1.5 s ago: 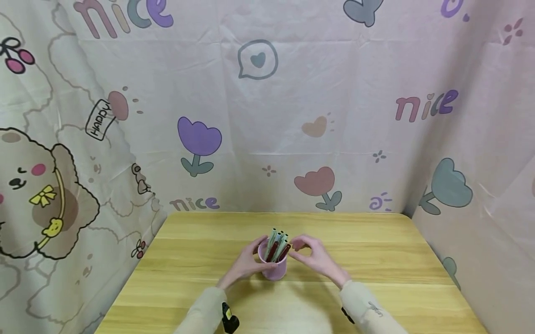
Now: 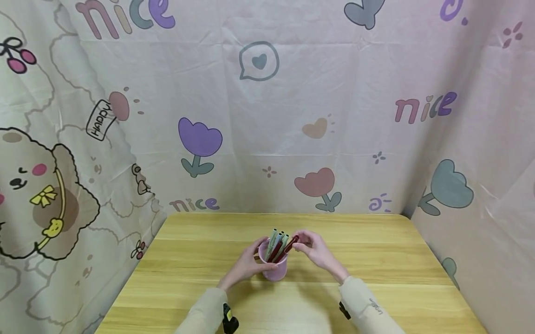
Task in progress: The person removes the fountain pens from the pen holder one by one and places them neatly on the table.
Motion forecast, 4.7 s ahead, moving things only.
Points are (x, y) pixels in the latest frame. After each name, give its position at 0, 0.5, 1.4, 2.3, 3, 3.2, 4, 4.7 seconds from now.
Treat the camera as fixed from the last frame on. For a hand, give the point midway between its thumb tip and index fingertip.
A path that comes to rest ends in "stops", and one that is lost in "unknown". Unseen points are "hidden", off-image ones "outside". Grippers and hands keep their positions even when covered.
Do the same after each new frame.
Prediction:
dark red fountain pen: (287, 249) (302, 238) (322, 259) (322, 272) (321, 273) (320, 273) (320, 274) (323, 284)
right hand: (289, 245) (307, 227) (316, 244) (313, 260) (312, 261) (312, 261) (312, 260) (314, 256)

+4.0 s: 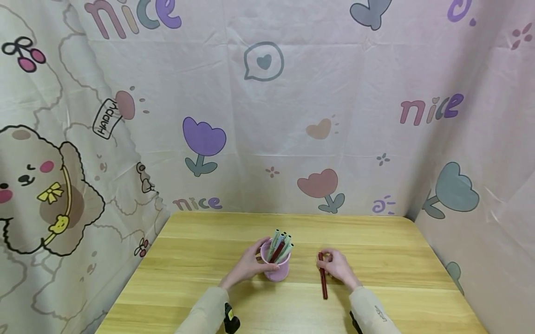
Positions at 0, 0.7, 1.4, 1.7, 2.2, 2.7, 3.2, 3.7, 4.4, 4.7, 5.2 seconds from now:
pale green fountain pen: (285, 254) (285, 254) (285, 254) (285, 254) (285, 255) (285, 256) (288, 252) (293, 248) (308, 241) (315, 241) (328, 250)
right hand: (315, 262) (316, 258) (293, 251) (285, 251) (283, 253) (282, 253) (286, 249) (296, 239) (311, 230) (316, 231) (323, 237)

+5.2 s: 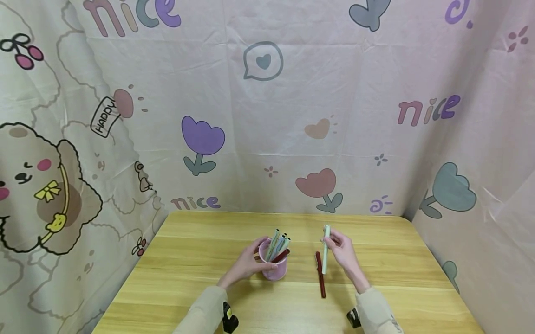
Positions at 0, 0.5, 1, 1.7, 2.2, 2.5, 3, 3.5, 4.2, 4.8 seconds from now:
pale green fountain pen: (326, 250) (329, 260) (330, 267) (328, 274) (329, 276) stops
right hand: (321, 236) (322, 247) (324, 255) (321, 262) stops

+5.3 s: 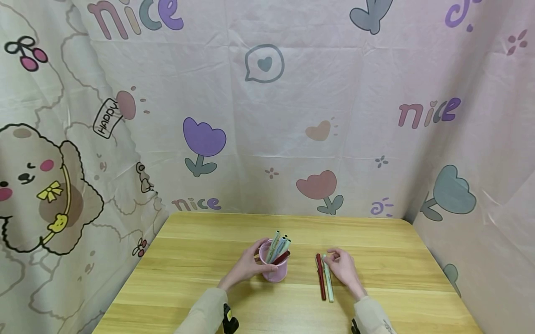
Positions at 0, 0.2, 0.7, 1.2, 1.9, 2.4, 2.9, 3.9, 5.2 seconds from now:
dark red fountain pen: (282, 258) (282, 258) (282, 258) (282, 258) (282, 258) (282, 258) (281, 258) (282, 257) (291, 247)
right hand: (322, 258) (321, 256) (318, 251) (308, 251) (292, 256) (285, 257) (281, 258) (278, 260) (295, 242)

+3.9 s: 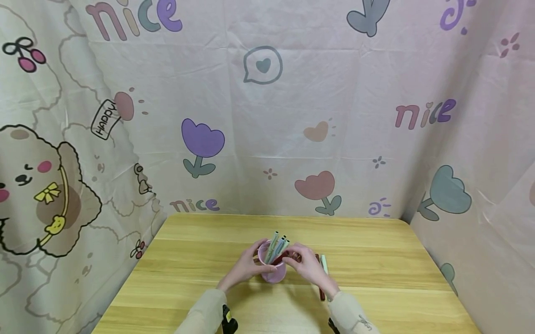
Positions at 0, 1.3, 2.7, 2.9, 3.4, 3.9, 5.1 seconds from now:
dark red fountain pen: (281, 258) (289, 247) (313, 238) (318, 240) (329, 247) (338, 259) (338, 269)
right hand: (277, 260) (294, 243) (321, 229) (323, 229) (327, 232) (329, 243) (333, 257)

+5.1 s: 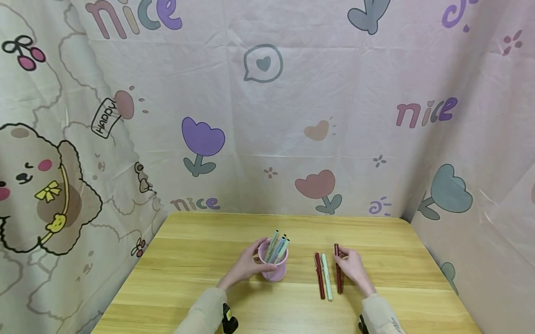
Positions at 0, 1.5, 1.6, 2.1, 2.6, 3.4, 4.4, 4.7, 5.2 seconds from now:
right hand: (333, 256) (328, 261) (328, 261) (328, 263) (327, 263) (327, 262) (325, 254) (318, 253) (304, 251)

